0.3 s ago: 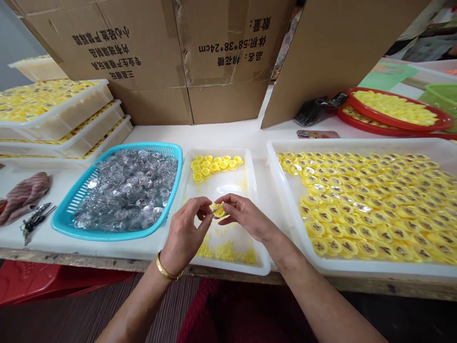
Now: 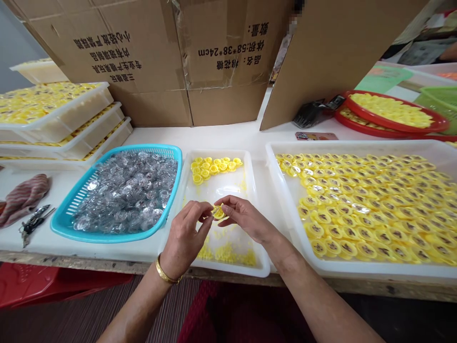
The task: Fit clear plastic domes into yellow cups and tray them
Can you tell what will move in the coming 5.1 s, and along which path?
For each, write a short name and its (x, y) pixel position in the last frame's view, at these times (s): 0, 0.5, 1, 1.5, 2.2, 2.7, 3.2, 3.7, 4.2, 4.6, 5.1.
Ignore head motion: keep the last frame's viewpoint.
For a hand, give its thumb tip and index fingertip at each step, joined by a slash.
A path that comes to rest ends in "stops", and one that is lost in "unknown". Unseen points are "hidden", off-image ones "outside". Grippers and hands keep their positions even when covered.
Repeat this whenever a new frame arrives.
yellow plastic cup: (218, 212) (220, 208) (221, 207) (223, 207) (223, 207) (222, 207) (227, 210) (313, 210) (325, 230) (326, 227) (308, 219)
left hand: (210, 215)/(214, 213) (216, 211)/(216, 211) (219, 205)/(216, 203) (220, 206)/(218, 205) (221, 208)/(219, 208) (220, 203)/(217, 200) (230, 213)/(219, 209) (221, 217)/(218, 217) (222, 222)/(218, 222) (224, 224)/(220, 225) (225, 226)/(221, 226)
right hand: (220, 205)/(216, 206) (222, 202)/(218, 202) (217, 211)/(215, 205) (216, 212)/(214, 207) (218, 209)/(215, 200) (224, 205)/(219, 193) (231, 207)/(219, 200) (311, 200)/(300, 198) (328, 222)/(321, 219) (328, 220)/(322, 220) (311, 229)/(302, 221)

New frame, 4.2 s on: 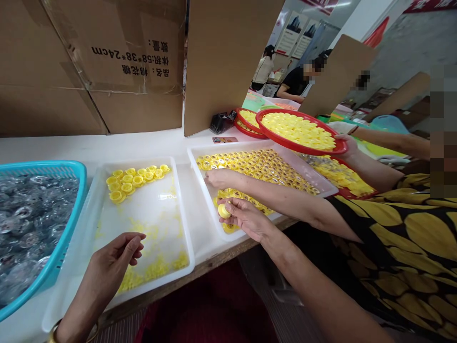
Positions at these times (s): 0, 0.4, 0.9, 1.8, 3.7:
right hand: (224, 204)/(222, 203) (224, 202)/(224, 204) (221, 213)/(217, 208) (222, 214)/(218, 216) (246, 175)/(238, 181)

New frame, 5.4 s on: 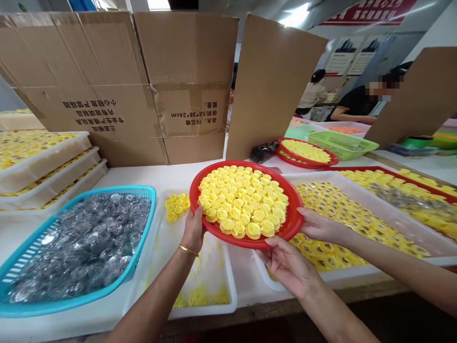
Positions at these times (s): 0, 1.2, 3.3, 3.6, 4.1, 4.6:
round red tray of yellow cups: (245, 202) (57, 215) (96, 210) stops
yellow plastic cup: hidden hidden (201, 235) (190, 247) (201, 232) (193, 243)
left hand: (205, 204)/(202, 197) (3, 256)/outside unknown

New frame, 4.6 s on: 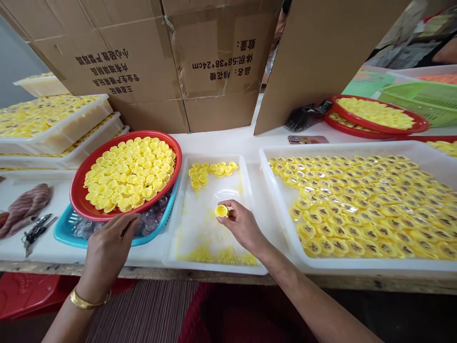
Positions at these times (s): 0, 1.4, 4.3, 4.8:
small white rectangular tray: (216, 213) (216, 216) hidden outside
yellow plastic cup: (222, 211) (213, 187) hidden hidden
left hand: (141, 221)/(143, 216) (147, 209)/(146, 200) unknown
right hand: (219, 217)/(218, 207) (248, 197)/(257, 181) unknown

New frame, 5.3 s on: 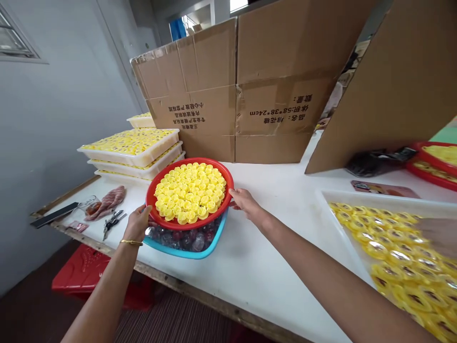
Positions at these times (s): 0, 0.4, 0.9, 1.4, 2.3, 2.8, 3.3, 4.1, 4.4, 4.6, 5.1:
round red tray of yellow cups: (190, 192) (194, 194) (247, 198) (305, 235) (279, 250) (266, 254) (266, 242) (270, 243) stops
right hand: (229, 190)/(228, 193) (231, 191)/(230, 192) (309, 204)/(305, 202) (391, 255)/(390, 253) (356, 286)/(354, 282) (333, 285)/(326, 271) (325, 297)/(322, 272) (305, 287)/(304, 277) (304, 290)/(304, 276) (308, 289)/(305, 279) (317, 292)/(308, 281)

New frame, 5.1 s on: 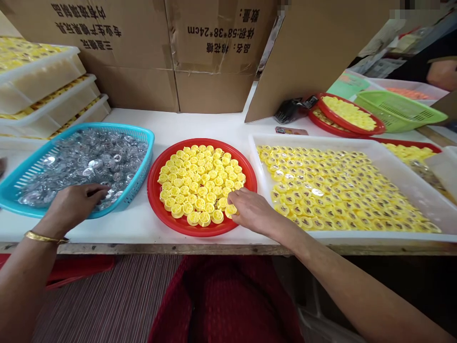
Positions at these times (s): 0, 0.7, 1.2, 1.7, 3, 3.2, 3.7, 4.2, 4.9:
clear plastic dome: hidden hidden (94, 184) (96, 179) (217, 203) (219, 204) (218, 214) (223, 214) hidden
left hand: (107, 191)/(108, 190) (97, 188)/(101, 183) (94, 185)/(97, 179) (103, 183)/(99, 172) (216, 205)/(216, 201) (215, 206)/(219, 203) (223, 209)/(226, 206) (228, 210)/(225, 207) (228, 221)/(233, 207)
right hand: (236, 212)/(231, 207) (243, 215)/(236, 208) (242, 215)/(235, 207) (241, 214)/(236, 205) (228, 209)/(224, 198) (226, 210)/(218, 200) (223, 212)/(218, 211) (227, 201)/(224, 211) (222, 204)/(217, 210)

